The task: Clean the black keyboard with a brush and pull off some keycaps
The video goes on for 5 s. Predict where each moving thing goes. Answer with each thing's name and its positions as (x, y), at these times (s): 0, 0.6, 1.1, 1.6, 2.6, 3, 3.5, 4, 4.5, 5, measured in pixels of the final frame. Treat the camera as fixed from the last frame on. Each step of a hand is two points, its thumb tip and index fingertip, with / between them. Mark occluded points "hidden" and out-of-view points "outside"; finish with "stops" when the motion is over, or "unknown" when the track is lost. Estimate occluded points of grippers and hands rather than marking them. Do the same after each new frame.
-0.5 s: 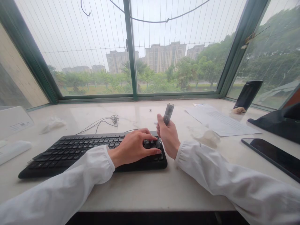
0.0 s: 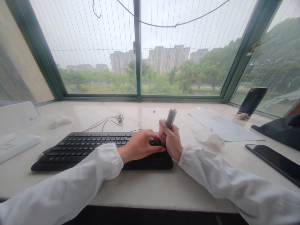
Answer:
dark gray keycap puller and brush tool: (170, 121) (167, 124) (167, 125) (165, 127) (164, 128) (164, 129) (162, 130) stops
right hand: (160, 119)/(166, 132) (156, 123)/(163, 135) (156, 125)/(161, 136) (155, 127)/(159, 138) (154, 128)/(158, 139) (154, 129)/(158, 139) (152, 130)/(156, 140) stops

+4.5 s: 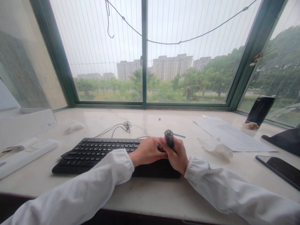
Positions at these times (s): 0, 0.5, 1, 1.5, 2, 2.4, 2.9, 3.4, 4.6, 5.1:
dark gray keycap puller and brush tool: (169, 139) (169, 139) (168, 142) (178, 122) (171, 129) (171, 127) (170, 132) (178, 124) (164, 118) (164, 117)
long black keycap: hidden hidden hidden (171, 148) (163, 138) (163, 137) (161, 136) (170, 125) (160, 121) (160, 120)
left hand: (171, 155)/(166, 151) (171, 155)/(167, 150) (169, 153)/(165, 152) (172, 149)/(168, 149) (164, 136)/(164, 132) (166, 142)/(165, 134) (166, 142)/(163, 135) (157, 142)/(154, 137) (155, 140)/(151, 142) (155, 140)/(151, 142)
right hand: (160, 139)/(162, 147) (160, 139)/(162, 148) (158, 145)/(164, 153) (170, 124)/(175, 132) (164, 140)/(163, 135) (164, 138)/(163, 134) (163, 144)/(163, 137) (171, 129)/(173, 126) (162, 123)/(162, 120) (161, 122)/(162, 120)

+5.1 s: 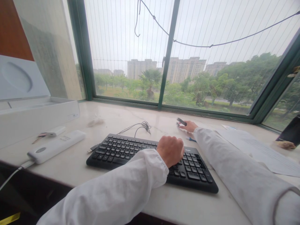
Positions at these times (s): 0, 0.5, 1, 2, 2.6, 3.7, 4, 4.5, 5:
dark gray keycap puller and brush tool: (182, 122) (186, 127) (199, 131) (233, 144) (230, 148) (220, 173) (217, 178) (221, 181) (241, 174)
left hand: (183, 146)/(177, 147) (183, 146)/(178, 147) (184, 145)/(178, 145) (215, 185)/(202, 170) (213, 182)/(204, 172) (208, 185)/(194, 176) (209, 187)/(193, 178) (209, 190)/(199, 176) (219, 194)/(208, 178)
right hand: (180, 127)/(180, 124) (185, 134)/(188, 133) (200, 140)/(203, 138) (219, 139)/(217, 151) (215, 143)/(212, 155) (202, 168)/(212, 179) (199, 170)/(211, 180) (204, 171)/(213, 186) (216, 154)/(225, 170)

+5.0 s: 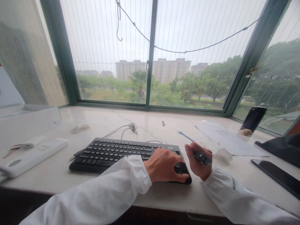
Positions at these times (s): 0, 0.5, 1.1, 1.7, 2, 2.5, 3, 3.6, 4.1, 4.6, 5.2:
dark gray keycap puller and brush tool: (202, 158) (185, 140) (184, 138) (184, 141) (184, 141) (182, 144) (177, 137) (167, 126) (166, 123) stops
long black keycap: (179, 167) (174, 145) (175, 144) (174, 143) (174, 143) (174, 144) (173, 139) (165, 129) hidden hidden hidden
left hand: (188, 178)/(182, 166) (175, 151)/(176, 143) (174, 148)/(176, 141) (174, 147)/(173, 141) (173, 147)/(176, 140) (173, 148)/(176, 140) (162, 141)/(159, 140) stops
right hand: (185, 145)/(192, 158) (178, 141)/(179, 147) (176, 141)/(178, 148) (175, 147)/(175, 139) (176, 148)/(177, 145) (175, 148)/(174, 141) (174, 139)/(174, 138) (166, 130)/(166, 128) (163, 127)/(166, 127) stops

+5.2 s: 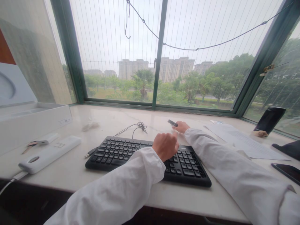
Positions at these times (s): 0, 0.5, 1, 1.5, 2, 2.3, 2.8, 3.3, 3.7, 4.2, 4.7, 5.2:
dark gray keycap puller and brush tool: (173, 123) (185, 133) (218, 158) (213, 170) (216, 165) (214, 162) (220, 174) (220, 177) (220, 178) (222, 180) (223, 179) (220, 182)
left hand: (177, 142)/(173, 139) (182, 144)/(177, 145) (196, 165)/(189, 170) (200, 172)/(199, 175) (201, 174)/(202, 177) (198, 168)/(198, 169) (201, 172)/(193, 173) (200, 173)/(192, 175) (201, 174)/(196, 176) (204, 177)/(199, 177) stops
right hand: (173, 127)/(175, 127) (184, 134)/(184, 137) (204, 155)/(201, 158) (206, 166)/(199, 167) (206, 162)/(203, 166) (204, 158)/(202, 162) (207, 167)/(207, 172) (207, 168)/(208, 172) (207, 169)/(206, 172) (208, 168)/(209, 173) (207, 167)/(211, 172) (207, 169)/(208, 173)

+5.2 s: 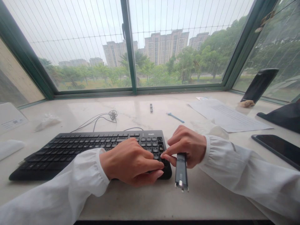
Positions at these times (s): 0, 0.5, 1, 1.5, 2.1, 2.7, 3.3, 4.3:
dark gray keycap puller and brush tool: (181, 171) (181, 171) (182, 172) (181, 171) (175, 164) (173, 151) (162, 139) (159, 142)
left hand: (159, 171)/(158, 169) (159, 172)/(157, 170) (158, 172)/(158, 170) (158, 172)/(157, 170) (159, 171)/(152, 170) (159, 172)/(153, 171) (159, 171)/(157, 169) (160, 169)/(151, 172)
right hand: (166, 158)/(171, 161) (167, 158)/(171, 161) (166, 158)/(171, 162) (167, 158)/(173, 163) (166, 158)/(180, 162) (163, 153)/(168, 156) (165, 155)/(162, 148) (166, 157)/(160, 154)

